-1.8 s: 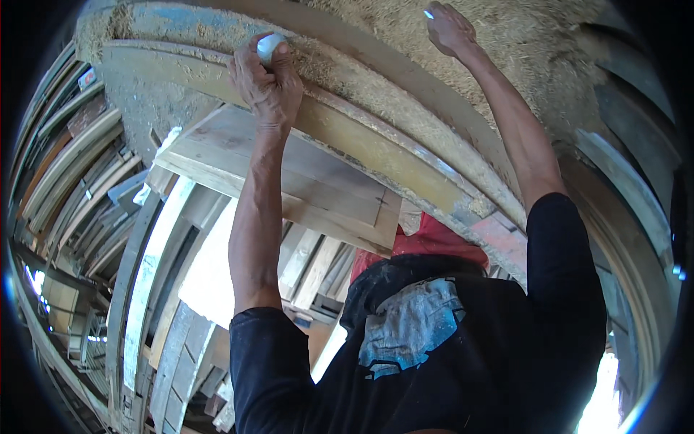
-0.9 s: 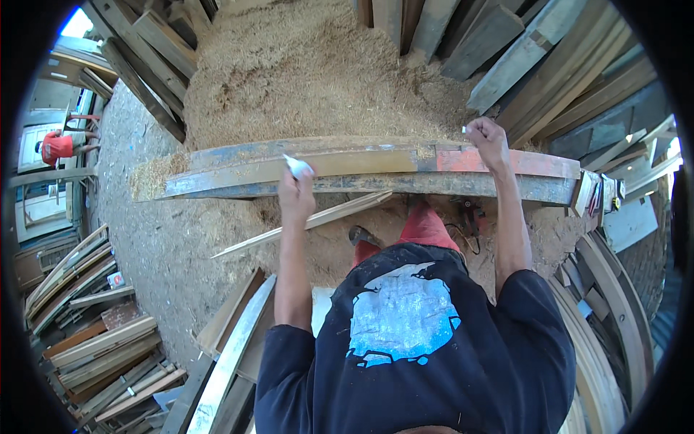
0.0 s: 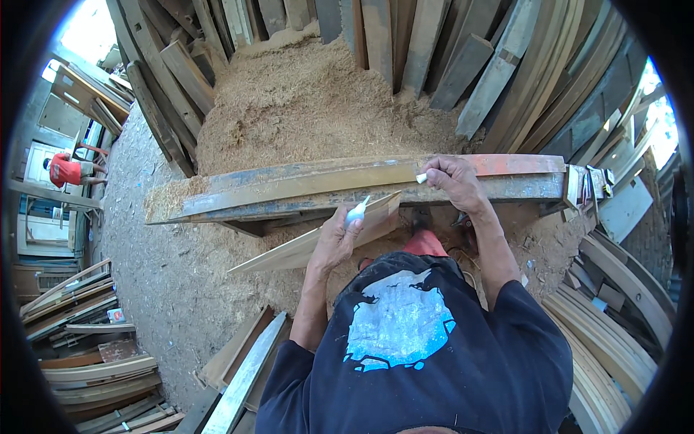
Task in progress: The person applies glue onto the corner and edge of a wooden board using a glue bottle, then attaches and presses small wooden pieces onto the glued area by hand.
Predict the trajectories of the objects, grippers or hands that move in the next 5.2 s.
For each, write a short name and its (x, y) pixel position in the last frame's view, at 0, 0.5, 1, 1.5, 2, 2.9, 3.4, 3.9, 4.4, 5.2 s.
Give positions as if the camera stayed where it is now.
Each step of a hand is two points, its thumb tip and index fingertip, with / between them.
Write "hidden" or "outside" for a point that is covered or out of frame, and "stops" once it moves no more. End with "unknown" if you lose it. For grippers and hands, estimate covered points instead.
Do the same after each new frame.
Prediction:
small white glue bottle: (356, 214) (378, 216) (359, 224) (353, 223) (349, 222) (416, 207) (409, 205) (409, 204) (422, 198) (414, 179)
small white glue cap: (422, 178) (393, 193) (400, 198) hidden hidden hidden hidden hidden hidden hidden
left hand: (360, 220)/(357, 212) (383, 222)/(382, 201) (367, 229)/(369, 218) (352, 228)/(360, 218) (345, 227)/(353, 223) (379, 203)/(376, 198) (382, 201)/(385, 193) (383, 200)/(387, 194) (383, 202)/(383, 191) (394, 218)/(380, 221)
right hand: (426, 173)/(424, 176) (387, 197)/(387, 191) (406, 196)/(397, 193) (364, 231)/(363, 219) (366, 229)/(361, 212) (415, 208)/(414, 199) (410, 208)/(410, 201) (409, 207)/(410, 200) (421, 200)/(421, 193) (414, 180)/(411, 178)

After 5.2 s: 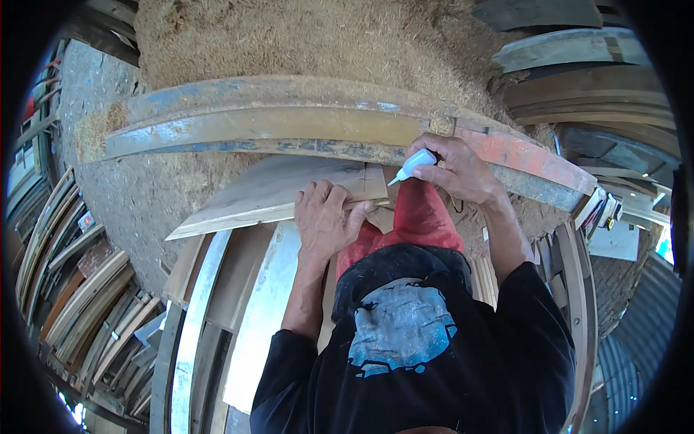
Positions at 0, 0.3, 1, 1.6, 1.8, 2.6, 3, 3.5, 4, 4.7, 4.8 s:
small white glue bottle: (416, 165) (409, 167) (392, 176) (390, 179) (394, 179) (400, 176) (446, 166) (357, 238) (281, 289) (272, 272) (286, 267)
small white glue cap: hidden hidden hidden hidden hidden hidden hidden hidden hidden (318, 278) (319, 296)
left hand: (368, 206)/(346, 201) (372, 214)/(346, 202) (370, 219)/(345, 206) (368, 219)/(344, 208) (368, 219)/(344, 207) (367, 218)/(343, 204) (348, 187)/(334, 178) (352, 250)/(352, 216) (268, 287)/(285, 277) (283, 281)/(289, 263) (291, 273)/(285, 257)
right hand: (416, 171)/(413, 159) (410, 173)/(405, 161) (394, 185)/(385, 173) (393, 188)/(383, 175) (398, 188)/(388, 175) (405, 186)/(397, 172) (448, 172)/(439, 153) (363, 255)/(361, 241) (297, 268)/(297, 257) (324, 288)/(319, 275) (332, 304)/(324, 291)

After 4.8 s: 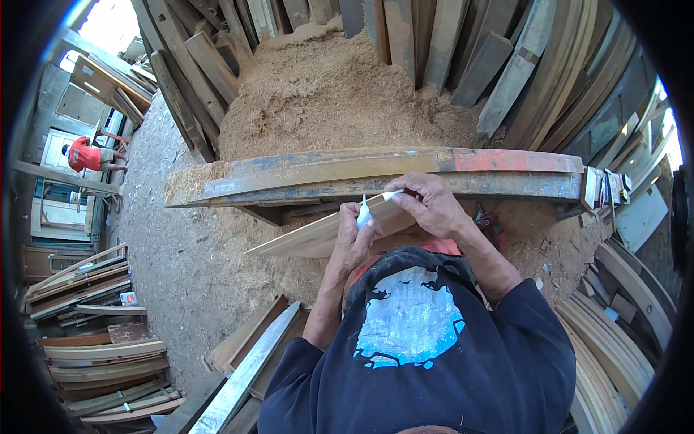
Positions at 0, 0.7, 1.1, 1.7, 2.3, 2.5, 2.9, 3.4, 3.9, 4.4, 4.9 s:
small white glue bottle: (364, 216) (369, 228) (367, 230) (337, 233) (323, 302) (299, 361) (293, 407) outside outside stops
small white glue cap: (389, 195) (376, 216) (371, 220) (333, 218) (310, 297) (293, 367) (292, 415) outside outside stops
left hand: (368, 217)/(363, 211) (377, 233)/(374, 228) (379, 236)/(376, 224) (349, 235)/(338, 219) (330, 299)/(321, 300) (298, 354)/(296, 350) (288, 400)/(283, 402) outside outside outside outside
right hand: (398, 199)/(392, 193) (382, 220)/(376, 215) (372, 224)/(367, 218) (337, 230)/(328, 227) (336, 283)/(325, 281) (334, 286)/(326, 282) (324, 318)/(317, 313) stops

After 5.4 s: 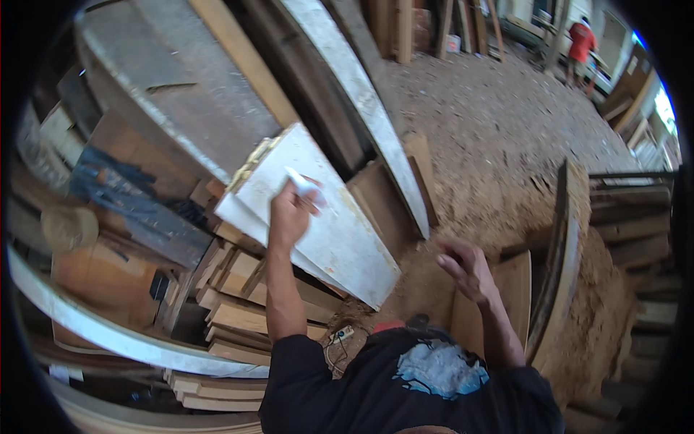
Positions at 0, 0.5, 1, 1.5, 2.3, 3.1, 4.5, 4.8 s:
small white glue bottle: (307, 190) (426, 251) (411, 236) (230, 176) (226, 171) hidden hidden hidden
small white glue cap: (293, 175) (439, 235) (419, 224) (218, 165) (217, 160) hidden hidden hidden
left hand: (309, 189)/(311, 188) (433, 256)/(436, 244) (414, 240)/(414, 226) (231, 172)/(226, 178) (231, 170)/(219, 174) (517, 347)/(526, 346) (503, 398)/(504, 407) (502, 397)/(502, 407)
right hand: (441, 263)/(442, 249) (438, 244)/(432, 240) (437, 246)/(430, 226) (458, 274)/(453, 272) (460, 284)/(455, 283) (492, 392)/(489, 390) (498, 411)/(493, 411) (497, 410)/(493, 410)

